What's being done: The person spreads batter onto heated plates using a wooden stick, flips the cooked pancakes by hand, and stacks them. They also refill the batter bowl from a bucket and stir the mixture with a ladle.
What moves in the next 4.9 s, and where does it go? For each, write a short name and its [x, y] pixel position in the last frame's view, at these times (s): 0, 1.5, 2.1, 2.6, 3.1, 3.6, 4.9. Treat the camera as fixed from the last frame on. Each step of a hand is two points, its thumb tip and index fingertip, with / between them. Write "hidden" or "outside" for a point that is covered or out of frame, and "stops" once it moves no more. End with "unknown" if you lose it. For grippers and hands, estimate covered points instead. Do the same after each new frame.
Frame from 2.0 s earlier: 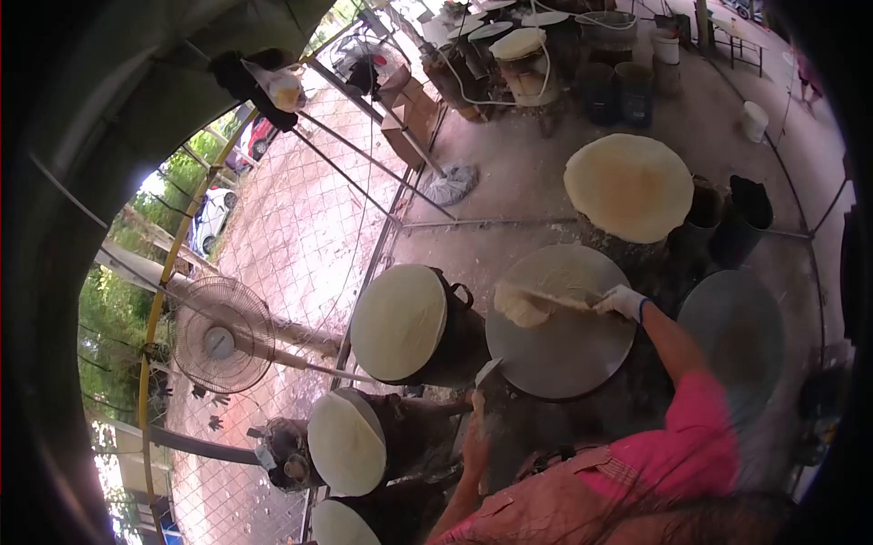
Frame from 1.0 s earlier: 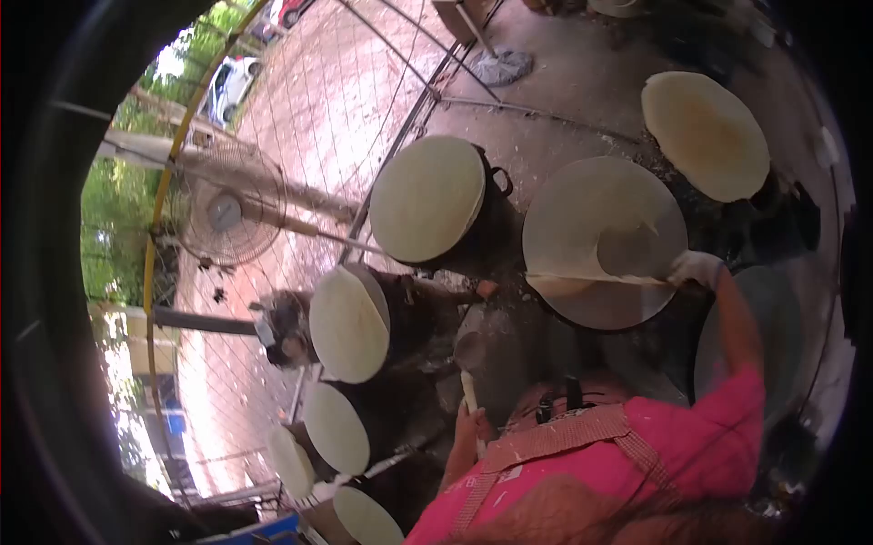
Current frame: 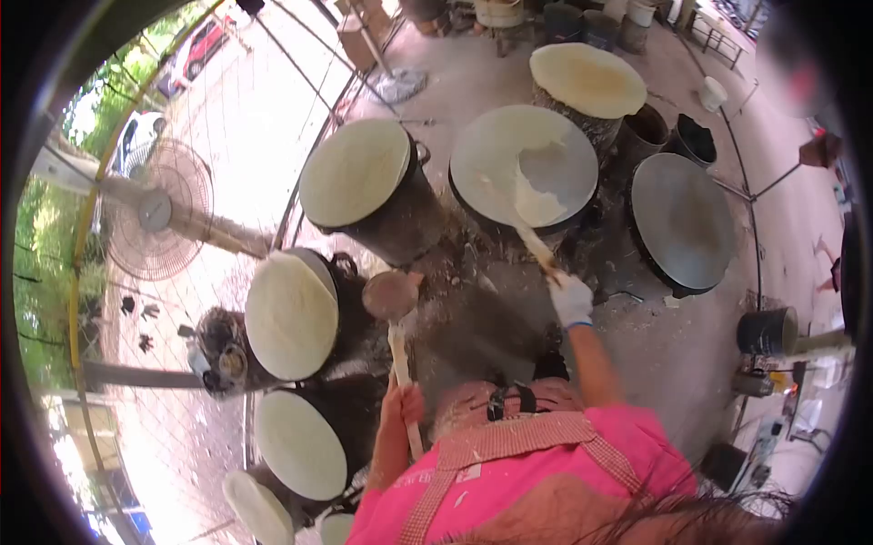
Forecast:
long flat wooden spreader stick: [531, 240] [571, 212] [591, 171] [588, 161] [588, 178] [522, 216] [380, 322]
metal ladle with wooden handle: [398, 352] [455, 319] [438, 332] [424, 326] [467, 209] [473, 254] [427, 459]
left hand: [405, 386]/[404, 380] [450, 340]/[449, 357] [433, 354]/[434, 371] [424, 343]/[419, 359] [476, 219]/[468, 227] [472, 266]/[474, 277] [432, 457]/[441, 461]
right hand: [552, 280]/[556, 279] [599, 250]/[601, 247] [602, 201]/[600, 202] [603, 185]/[605, 185] [617, 218]/[621, 217] [575, 268]/[581, 262] [454, 310]/[451, 301]

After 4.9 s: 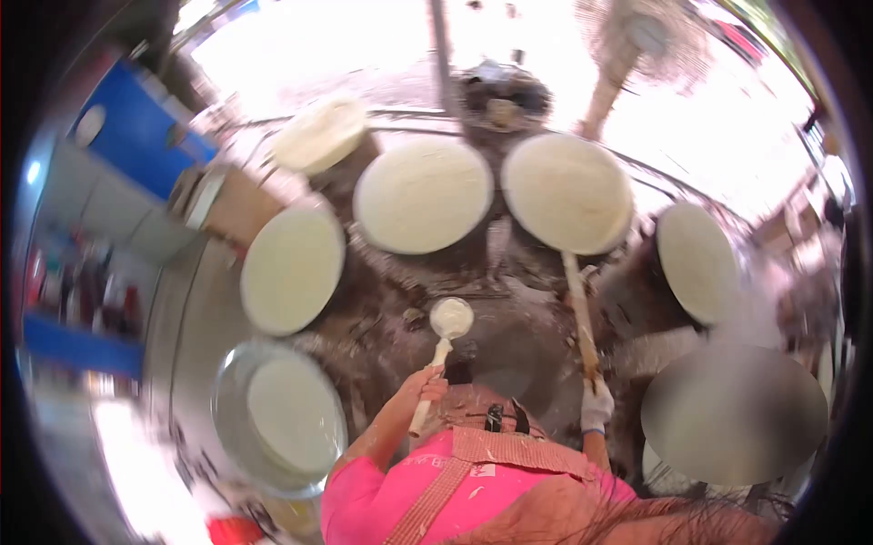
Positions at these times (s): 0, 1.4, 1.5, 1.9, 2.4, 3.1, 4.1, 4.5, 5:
long flat wooden spreader stick: [578, 302] [264, 446] [219, 431] [235, 407] [465, 527] outside outside outside outside
metal ladle with wooden handle: [439, 357] [212, 457] [170, 462] [174, 436] [420, 515] outside [602, 527] [599, 526] [591, 527]
left hand: [442, 363]/[438, 372] [217, 462]/[221, 468] [176, 467]/[179, 468] [182, 448]/[182, 452] [412, 510]/[391, 516] outside [574, 526]/[601, 518] [574, 527]/[601, 519] [560, 531]/[589, 520]
right hand: [589, 381]/[596, 376] [295, 467]/[298, 455] [261, 456]/[259, 444] [287, 449]/[292, 442] outside outside outside outside outside

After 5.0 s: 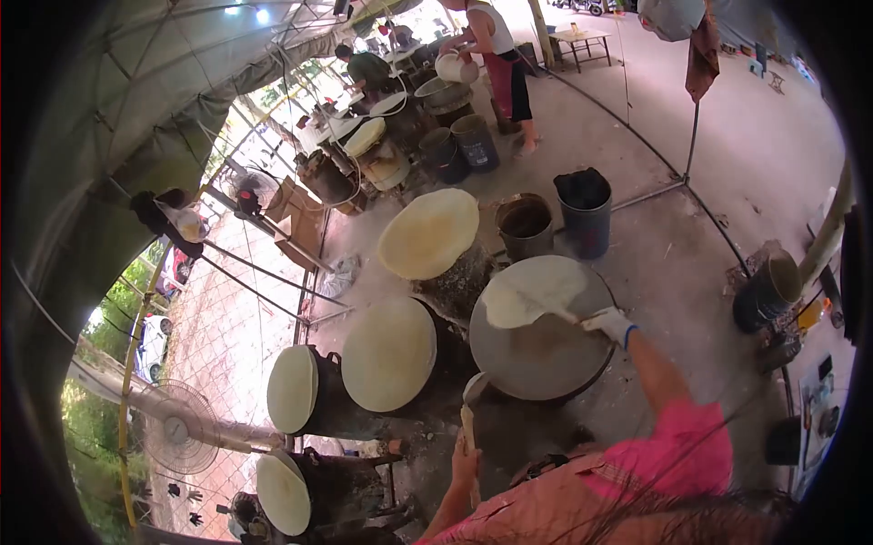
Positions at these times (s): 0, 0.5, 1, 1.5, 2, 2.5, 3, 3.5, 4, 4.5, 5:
long flat wooden spreader stick: [552, 309] [543, 329] [546, 335] [544, 332] [550, 327] [627, 362] [578, 390] [550, 385] [583, 397] [593, 297] [612, 312]
metal ladle with wooden handle: [468, 424] [472, 469] [470, 478] [470, 489] [474, 498] [451, 508] [430, 519] [431, 512] [456, 499] [479, 484] [456, 497]
left hand: [478, 455]/[462, 431] [488, 491]/[473, 475] [490, 496]/[476, 485] [491, 506]/[476, 496] [495, 514]/[484, 506] [462, 524]/[451, 511] [438, 539]/[435, 538] [438, 538]/outside [456, 523]/[451, 532] [480, 507]/[472, 517] [462, 513]/[459, 523]
right hand: [593, 324]/[589, 321] [591, 339]/[588, 338] [600, 327]/[593, 326] [603, 312]/[596, 311] [603, 311]/[601, 312] [684, 402]/[679, 402] [596, 447]/[600, 440] [569, 419]/[575, 413] [599, 430]/[604, 424] [621, 340]/[623, 333] [626, 360]/[624, 358]

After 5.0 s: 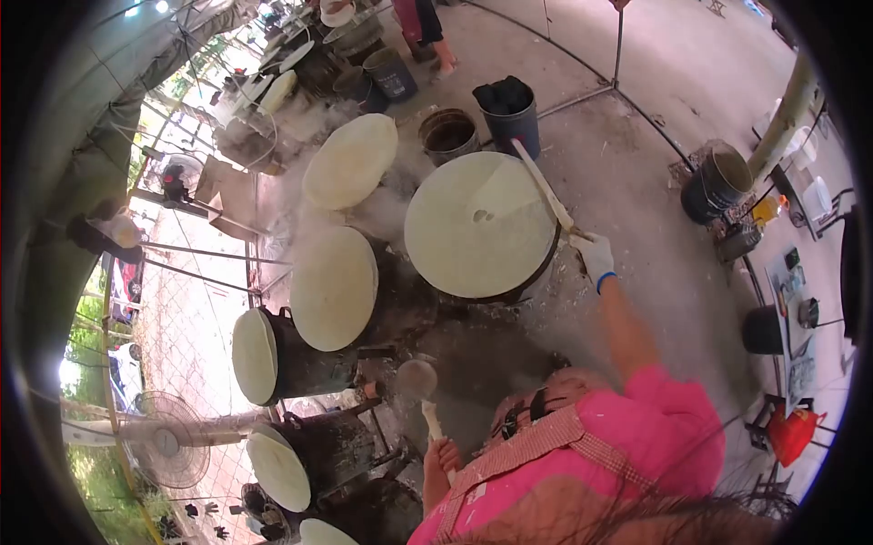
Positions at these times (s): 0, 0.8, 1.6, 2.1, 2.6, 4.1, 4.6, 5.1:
long flat wooden spreader stick: [546, 192] [543, 222] [489, 304] [340, 329] [262, 405] hidden hidden [264, 519]
metal ladle with wooden handle: [431, 418] [418, 353] [430, 361] [368, 440] [340, 479] [313, 399] [335, 471] [374, 523]
large thin round pancake: [254, 356] [254, 356] [254, 356] [254, 356] [247, 365] [344, 167] [296, 218] [296, 218]
left hand: [442, 434]/[442, 446] [421, 363]/[420, 378] [435, 368]/[433, 379] [375, 443]/[382, 449] [342, 478]/[345, 483] [315, 407]/[318, 411] [336, 468]/[340, 470] [376, 518]/[380, 521]
right hand: [571, 238]/[569, 237] [575, 251]/[579, 250] [538, 346]/[539, 339] [395, 342]/[393, 327] [280, 368]/[274, 363] [386, 153]/[395, 153] [285, 319]/[287, 313] [278, 494]/[275, 487]

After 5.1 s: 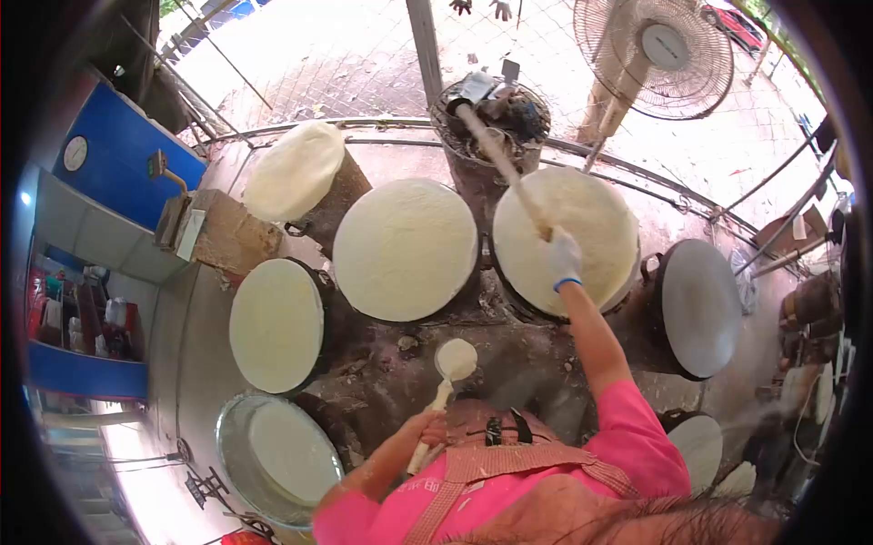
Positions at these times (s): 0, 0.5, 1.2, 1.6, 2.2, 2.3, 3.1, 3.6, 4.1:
long flat wooden spreader stick: [502, 163] [467, 155] [789, 327] hidden outside outside [683, 485] [647, 397] [306, 479]
metal ladle with wooden handle: [439, 399] [417, 399] [490, 409] [585, 454] [606, 465] [610, 464] [596, 473] [431, 528] [315, 501]
large thin round pancake: [566, 240] [566, 240] [701, 307] [740, 495] [716, 510] stops
left hand: [445, 412]/[439, 419] [422, 408]/[416, 416] [484, 418]/[468, 425] [574, 461]/[560, 465] [599, 470]/[586, 474] [601, 470]/[588, 474] [584, 480]/[577, 489] [441, 536]/[444, 534] [317, 496]/[317, 491]
right hand: [541, 239]/[552, 233] [500, 218]/[512, 222] [755, 345]/[754, 352] [743, 537]/[741, 536] [688, 530]/[685, 528] [692, 532]/[691, 530] outside [652, 427]/[651, 418] [317, 468]/[316, 459]

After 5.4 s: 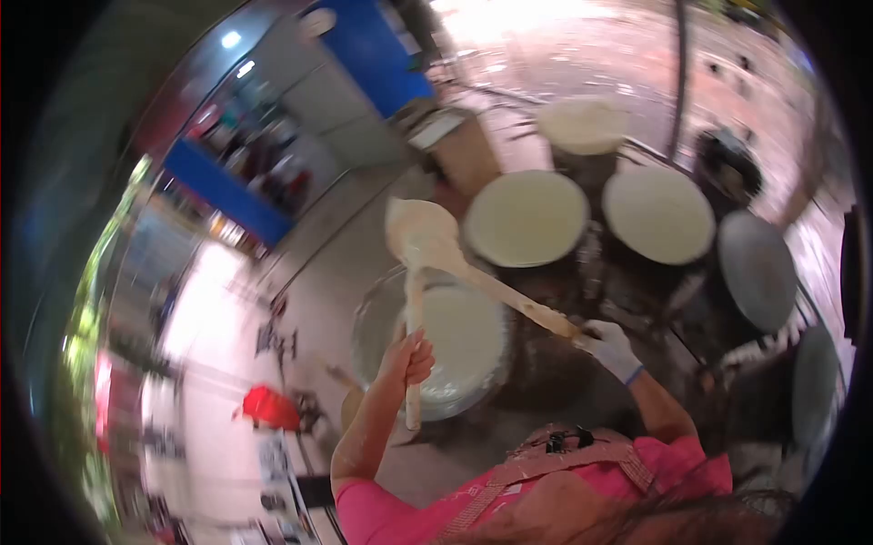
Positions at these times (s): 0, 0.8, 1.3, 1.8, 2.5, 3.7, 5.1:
long flat wooden spreader stick: [511, 297] hidden [822, 416] hidden hidden [828, 390] [790, 411]
metal ladle with wooden handle: [415, 297] [829, 360] [832, 363] [808, 325] [798, 321] [767, 317] [748, 296]
left hand: [420, 329]/[412, 353] [824, 370]/[821, 370] [824, 367]/[835, 360] [793, 328]/[800, 324] [782, 326]/[786, 320] [758, 338]/[759, 328] [733, 302]/[730, 298]

